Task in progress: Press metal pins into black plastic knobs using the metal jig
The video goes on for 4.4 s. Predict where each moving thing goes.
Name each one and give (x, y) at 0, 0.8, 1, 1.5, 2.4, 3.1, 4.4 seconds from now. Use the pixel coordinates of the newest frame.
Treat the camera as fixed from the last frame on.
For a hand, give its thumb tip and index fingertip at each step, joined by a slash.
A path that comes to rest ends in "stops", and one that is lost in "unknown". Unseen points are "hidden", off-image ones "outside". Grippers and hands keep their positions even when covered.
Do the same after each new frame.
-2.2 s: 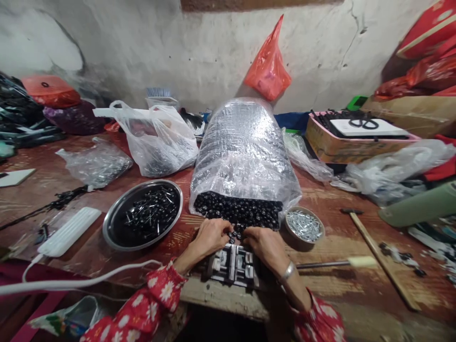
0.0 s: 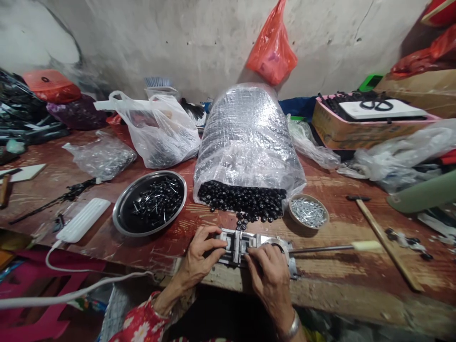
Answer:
left hand: (220, 248)/(226, 245) (220, 251)/(226, 250) (220, 251)/(225, 249) (211, 215)/(213, 215) (222, 235)/(226, 233) (227, 236)/(231, 235) (223, 237)/(227, 237)
right hand: (251, 256)/(249, 256) (251, 255)/(249, 258) (250, 254)/(247, 253) (254, 237)/(249, 236) (251, 225)/(247, 226) (252, 241)/(250, 244) (251, 242)/(249, 244)

